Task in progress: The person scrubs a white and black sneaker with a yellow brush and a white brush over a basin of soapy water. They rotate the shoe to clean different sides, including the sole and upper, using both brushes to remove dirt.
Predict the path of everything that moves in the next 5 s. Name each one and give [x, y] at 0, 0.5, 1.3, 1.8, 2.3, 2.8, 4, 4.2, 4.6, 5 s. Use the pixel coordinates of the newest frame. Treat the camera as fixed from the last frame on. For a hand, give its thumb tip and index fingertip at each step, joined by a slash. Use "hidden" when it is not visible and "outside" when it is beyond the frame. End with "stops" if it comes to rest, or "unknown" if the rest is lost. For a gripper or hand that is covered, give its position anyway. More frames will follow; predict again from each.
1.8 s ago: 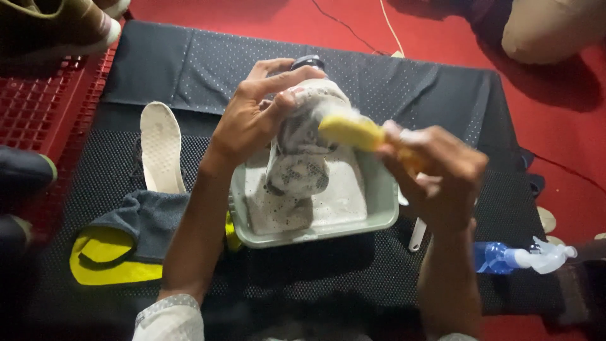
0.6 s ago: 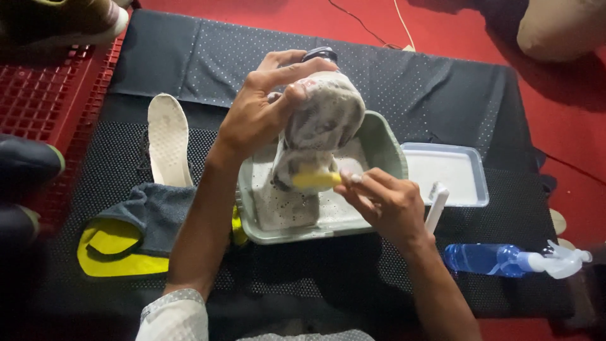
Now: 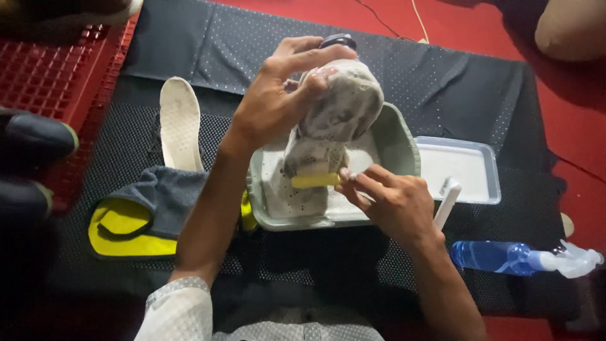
yellow brush: [331, 179] [319, 187] [313, 185] [347, 196] [327, 192] [332, 202] [376, 150] [353, 173] [356, 176] [345, 177]
left hand: [320, 83]/[347, 56] [331, 84]/[354, 55] [336, 73]/[351, 49] [313, 76]/[348, 63] [301, 64]/[337, 75] [312, 70]/[343, 72] [334, 89]/[359, 66] [331, 88]/[343, 72] [334, 88]/[343, 73] [339, 87]/[344, 77]
right hand: [339, 184]/[347, 180] [324, 199]/[328, 182] [322, 194]/[334, 185] [354, 201]/[359, 195] [335, 200]/[344, 193] [342, 208]/[352, 206] [385, 162]/[403, 150] [359, 182]/[375, 176] [363, 186]/[375, 175] [350, 191]/[365, 184]

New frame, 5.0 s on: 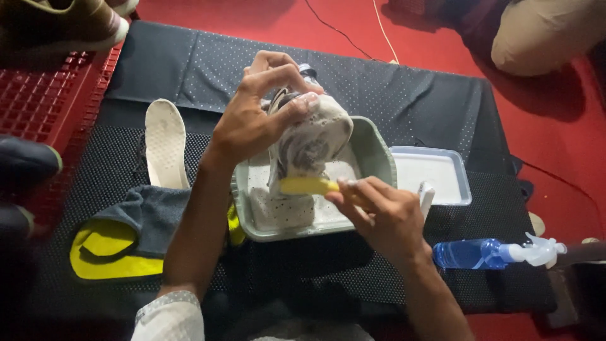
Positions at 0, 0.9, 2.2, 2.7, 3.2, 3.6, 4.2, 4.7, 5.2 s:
white and black sneaker: [311, 131] [314, 132] [311, 132] [310, 131] [313, 130] [311, 133] [312, 130] [328, 129] [309, 132]
yellow brush: [324, 187] [339, 182] [350, 181] [357, 183] [369, 174] [361, 184] [362, 168] [347, 166] [381, 167]
left hand: [312, 104]/[317, 95] [320, 112]/[321, 104] [310, 111]/[318, 97] [309, 104]/[316, 94] [312, 108]/[318, 94] [312, 112]/[317, 97] [318, 102]/[319, 98] [326, 106]/[340, 103] [304, 100]/[307, 104]
right hand: [330, 199]/[343, 192] [345, 194]/[357, 184] [356, 193]/[365, 190] [358, 197]/[369, 189] [376, 189]/[384, 182] [369, 199]/[367, 193] [374, 189]/[369, 177] [368, 203]/[362, 174] [396, 202]/[393, 170]

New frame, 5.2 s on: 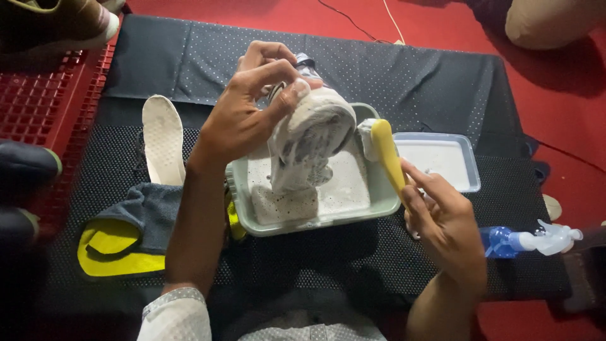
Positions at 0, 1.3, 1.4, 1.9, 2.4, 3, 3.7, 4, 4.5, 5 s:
white and black sneaker: [311, 123] [312, 127] [310, 126] [338, 138] [346, 129] [325, 104] [313, 106] [320, 113] [322, 121] [318, 123]
yellow brush: [388, 157] [338, 161] [343, 158] [354, 176] [353, 179] [358, 178] stops
white brush: [437, 177] [437, 177] [437, 177] [437, 177] [437, 177] [437, 177] [435, 180] [425, 171] [429, 172] [424, 176]
left hand: [303, 90]/[308, 94] [301, 85]/[317, 79] [300, 88]/[316, 82] [346, 110]/[323, 87] [351, 98]/[339, 90] [308, 88]/[305, 70] [307, 104]/[297, 77] [319, 116]/[305, 106] [324, 132]/[314, 98] [324, 129]/[310, 91]
right hand: [405, 194]/[402, 160] [341, 172]/[341, 157] [359, 173]/[347, 154] [354, 186]/[363, 188] [354, 195]/[358, 187] [429, 203]/[446, 188] [430, 203]/[437, 185] [430, 184]/[427, 178] [432, 193]/[438, 179] [433, 198]/[434, 185]

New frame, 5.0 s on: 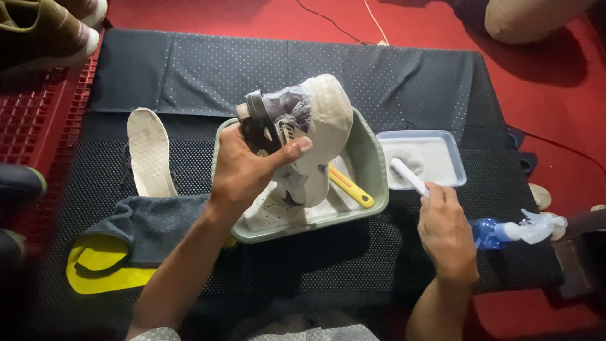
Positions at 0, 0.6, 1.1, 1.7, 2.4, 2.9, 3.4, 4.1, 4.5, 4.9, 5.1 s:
white and black sneaker: [303, 134] [298, 133] [296, 132] [294, 129] [298, 136] [285, 127] [282, 123] [296, 134] [298, 136] [299, 138] [302, 139]
white brush: [412, 179] [422, 153] [353, 160] [347, 167] [359, 167] [346, 170] [414, 168] [423, 153] [369, 127] [363, 117] [381, 130]
left hand: [308, 141]/[293, 103] [304, 138]/[290, 100] [304, 132]/[286, 107] [306, 131]/[287, 132] [313, 134]/[292, 125] [296, 126]/[275, 116] [293, 118]/[273, 111] [300, 137]/[287, 99] [303, 142]/[288, 100] [307, 146]/[294, 103] [311, 148]/[298, 107]
right hand: [423, 199]/[424, 186] [429, 172]/[436, 150] [364, 172]/[354, 156] [352, 172]/[352, 166] [362, 173]/[363, 161] [354, 172]/[350, 166] [425, 179]/[426, 166] [433, 169]/[439, 147] [384, 142]/[385, 118] [378, 130]/[383, 105] [396, 138]/[400, 115]

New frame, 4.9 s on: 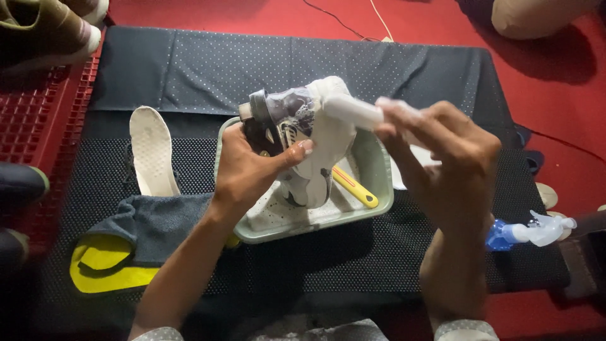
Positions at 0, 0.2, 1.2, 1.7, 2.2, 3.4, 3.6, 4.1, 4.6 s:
white and black sneaker: [303, 136] [306, 137] [293, 131] [290, 128] [292, 130] [291, 133] [286, 129] [290, 134] [296, 136]
white brush: [369, 116] [388, 129] [348, 174] [346, 173] [344, 150] [351, 120] [335, 174] [341, 173] [347, 168]
left hand: [310, 144]/[298, 100] [314, 147]/[302, 105] [306, 126]/[287, 123] [295, 130]/[278, 125] [298, 139]/[283, 137] [294, 145]/[277, 129] [292, 136]/[276, 129] [298, 140]/[280, 133] [311, 137]/[287, 131]
right hand: [384, 128]/[389, 103] [402, 137]/[406, 113] [353, 178]/[361, 173] [352, 187]/[356, 182] [355, 184]/[356, 155] [356, 155]/[365, 115] [340, 205]/[343, 176] [344, 203]/[349, 172] [350, 202]/[356, 170]

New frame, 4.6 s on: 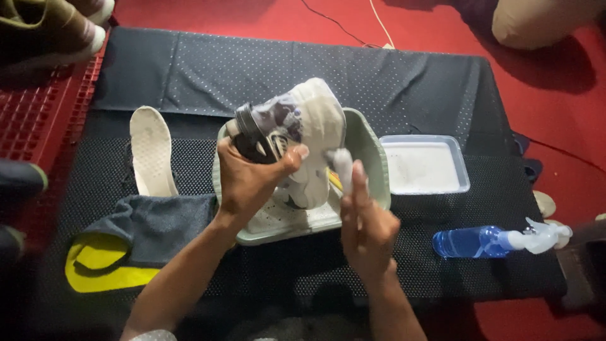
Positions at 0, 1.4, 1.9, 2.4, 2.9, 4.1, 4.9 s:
white and black sneaker: [295, 138] [290, 137] [295, 139] [300, 142] [305, 142] [305, 149] [302, 151]
white brush: [345, 171] [337, 189] [376, 199] [344, 160] [346, 156] [355, 146] [355, 141]
left hand: [309, 139]/[286, 133] [296, 141]/[283, 137] [303, 147]/[289, 124] [310, 149]/[290, 139] [316, 157]/[301, 149] [315, 165]/[311, 143] [313, 167]/[309, 141]
right hand: [347, 205]/[354, 174] [342, 215]/[351, 187] [376, 212]/[404, 192] [334, 172]/[346, 154] [344, 163]/[350, 164] [351, 146]/[370, 171] [349, 140]/[369, 159]

